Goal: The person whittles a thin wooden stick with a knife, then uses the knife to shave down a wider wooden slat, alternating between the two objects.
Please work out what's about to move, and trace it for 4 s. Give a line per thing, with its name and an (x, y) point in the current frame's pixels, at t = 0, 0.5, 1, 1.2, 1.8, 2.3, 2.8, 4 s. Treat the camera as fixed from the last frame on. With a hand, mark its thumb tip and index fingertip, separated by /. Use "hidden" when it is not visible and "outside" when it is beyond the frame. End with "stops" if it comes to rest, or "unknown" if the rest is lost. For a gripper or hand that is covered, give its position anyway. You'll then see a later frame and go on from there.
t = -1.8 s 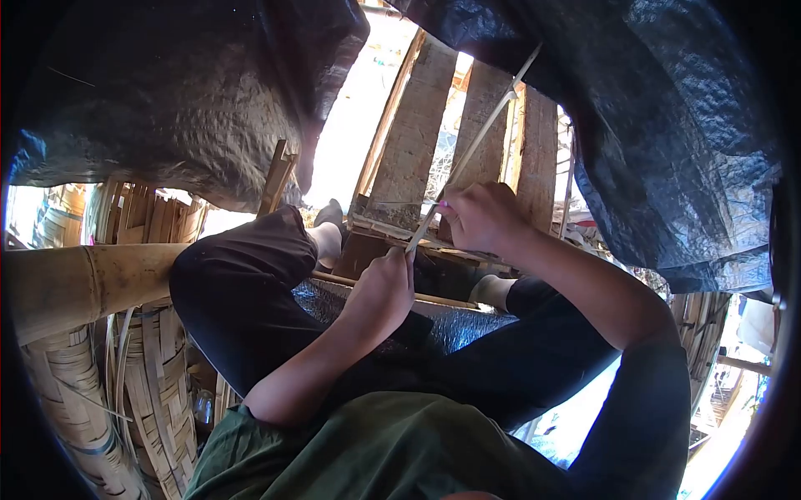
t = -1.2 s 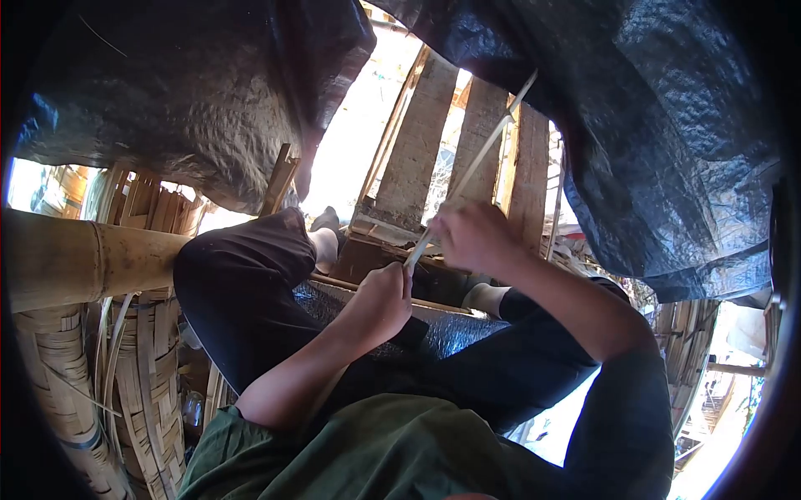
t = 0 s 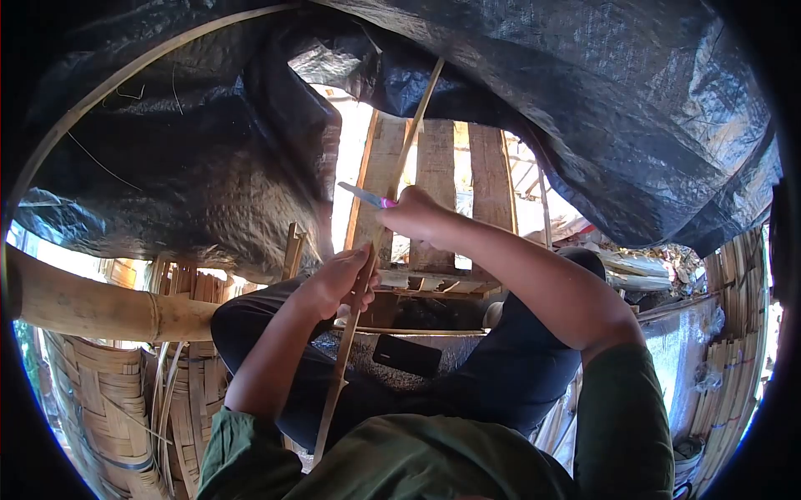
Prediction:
long thin bamboo strip: (372, 254) (383, 257) (372, 264) (368, 265) (362, 272) stops
knife with pink handle: (383, 203) (427, 192) (384, 232) (383, 238) (375, 253) (398, 209) (381, 239) (390, 239)
left hand: (365, 240)/(377, 268) (375, 250)/(383, 276) (367, 250)/(375, 276) (364, 251)/(371, 277) (357, 262)/(366, 285) (359, 269)/(360, 290) (362, 267)/(367, 286) (359, 269)/(360, 291)
right hand: (383, 213)/(401, 228) (434, 199)/(445, 201) (383, 223)/(417, 247) (381, 229)/(412, 250) (381, 239)/(402, 254) (399, 200)/(421, 218) (385, 228)/(411, 246) (393, 228)/(415, 236)

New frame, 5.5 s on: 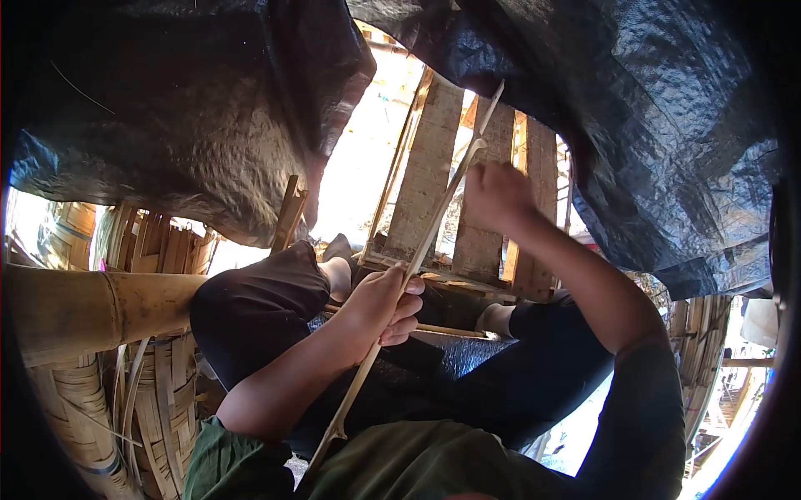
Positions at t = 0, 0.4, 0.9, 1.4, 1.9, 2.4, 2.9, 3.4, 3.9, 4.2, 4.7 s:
long thin bamboo strip: (412, 271) (408, 271) (402, 258) (399, 254) (396, 262) (404, 262) (404, 263) (400, 265) (399, 267) (403, 263) (419, 265)
knife with pink handle: (466, 185) (447, 215) (436, 232) (433, 230) (423, 249) (428, 229) (425, 225) (456, 176) (506, 146) (521, 154) (518, 161)
left hand: (409, 268)/(407, 292) (403, 270)/(406, 294) (396, 260)/(401, 284) (390, 253)/(397, 281) (392, 255)/(399, 283) (396, 258)/(401, 286) (395, 258)/(399, 289) (393, 257)/(398, 287) (396, 254)/(403, 283) (397, 254)/(405, 283) (411, 257)/(417, 290)
right hand: (473, 168)/(485, 191) (455, 209)/(474, 228) (441, 225)/(455, 244) (438, 222)/(451, 243) (433, 229)/(451, 251) (439, 216)/(458, 241) (439, 213)/(459, 238) (455, 169)/(470, 200) (482, 156)/(467, 141) (498, 160)/(484, 123) (511, 169)/(487, 114)

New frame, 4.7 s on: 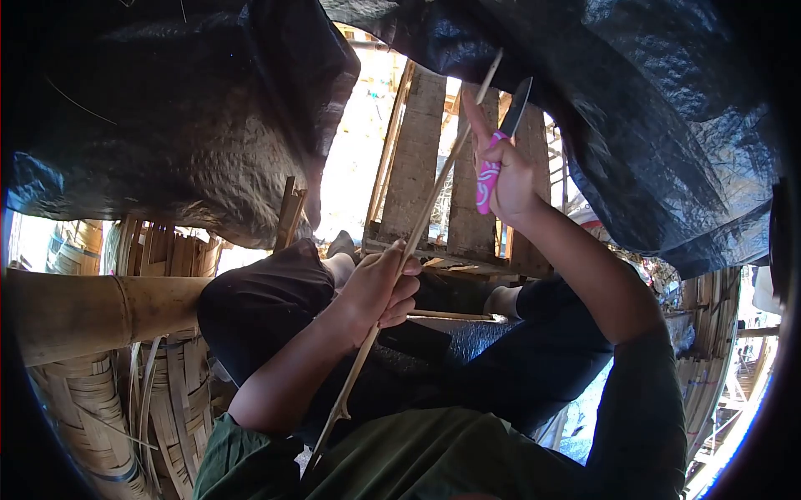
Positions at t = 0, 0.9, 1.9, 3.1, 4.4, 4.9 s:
long thin bamboo strip: (408, 250) (413, 241) (427, 248) (404, 247) (413, 248) (414, 255)
knife with pink handle: (499, 140) (463, 185) (467, 205) (428, 216) (454, 163) (436, 211)
left hand: (400, 243)/(407, 274) (404, 250)/(412, 269) (422, 244)/(430, 268) (400, 228)/(411, 254) (402, 246)/(410, 276) (409, 265)/(411, 281)
right hand: (490, 148)/(465, 98) (459, 198)/(399, 192) (466, 214)/(486, 227) (432, 218)/(450, 234) (456, 176)/(478, 197) (437, 213)/(462, 229)

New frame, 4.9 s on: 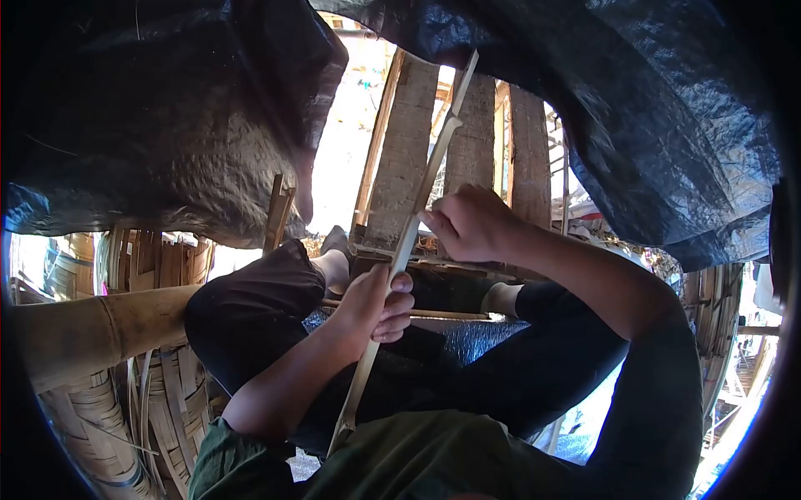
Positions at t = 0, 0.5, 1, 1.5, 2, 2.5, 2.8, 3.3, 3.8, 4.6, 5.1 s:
knife with pink handle: (423, 215) (422, 219) (420, 202) (410, 226) (422, 202) (438, 190) (430, 169) (407, 236) (393, 243) (435, 187) (434, 187)
right hand: (424, 218)/(452, 234) (423, 227)/(455, 244) (420, 217)/(452, 240) (415, 225)/(447, 241) (423, 204)/(453, 227) (435, 190)/(467, 221) (429, 183)/(465, 210) (408, 231)/(448, 251) (403, 249)/(446, 261) (433, 206)/(465, 226) (435, 182)/(467, 215)

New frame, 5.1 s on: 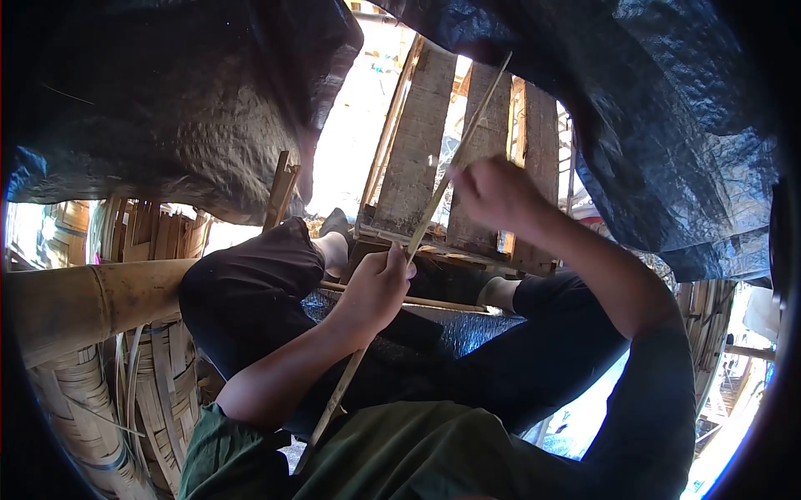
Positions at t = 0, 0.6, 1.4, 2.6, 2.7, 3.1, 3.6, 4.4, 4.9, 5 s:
long thin bamboo strip: (409, 254) (404, 257) (396, 262) (399, 261) (398, 261) (404, 253) (408, 252) (371, 238) (376, 258) (380, 258)
knife with pink handle: (452, 171) (416, 222) (425, 197) (475, 149) (438, 183) (450, 162) (457, 129) (528, 117) (506, 110) (485, 124)
left hand: (403, 242)/(403, 278) (398, 239)/(402, 273) (397, 245)/(400, 270) (393, 251)/(395, 282) (393, 251)/(394, 283) (394, 243)/(399, 278) (403, 234)/(405, 270) (393, 180)/(406, 205) (394, 228)/(386, 261) (404, 227)/(393, 262)
right hand: (453, 166)/(481, 201) (419, 226)/(458, 245) (426, 190)/(459, 209) (471, 145)/(484, 172) (451, 169)/(470, 190) (459, 153)/(477, 173) (450, 135)/(474, 160) (529, 142)/(514, 146) (512, 122)/(481, 81) (492, 130)/(458, 92)

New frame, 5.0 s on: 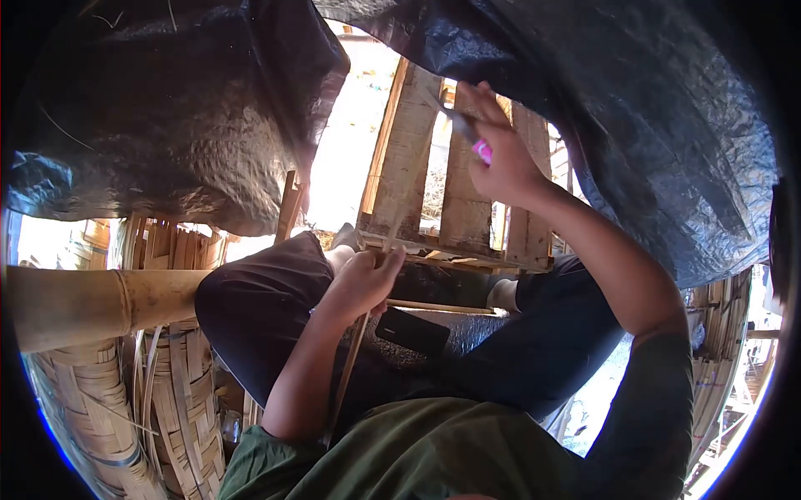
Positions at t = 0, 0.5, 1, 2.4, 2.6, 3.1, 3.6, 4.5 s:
long thin bamboo strip: (376, 278) (411, 270) (397, 260) (388, 287) (388, 289) (396, 291) (403, 291) (403, 309)
knife with pink handle: (477, 142) (460, 187) (448, 162) (424, 227) (426, 229) (435, 235) (446, 247) (464, 200)
left hand: (398, 248)/(389, 281) (433, 254)/(430, 275) (427, 217)/(430, 230) (410, 253)/(401, 270) (409, 255)/(400, 273) (410, 274)/(405, 302) (423, 268)/(413, 286) (422, 282)/(406, 315)
right hand: (485, 147)/(446, 111) (461, 188)/(454, 188) (460, 164)/(454, 167) (433, 233)/(445, 236) (431, 237)/(450, 241) (444, 237)/(458, 240) (452, 255)/(469, 249) (453, 210)/(476, 227)

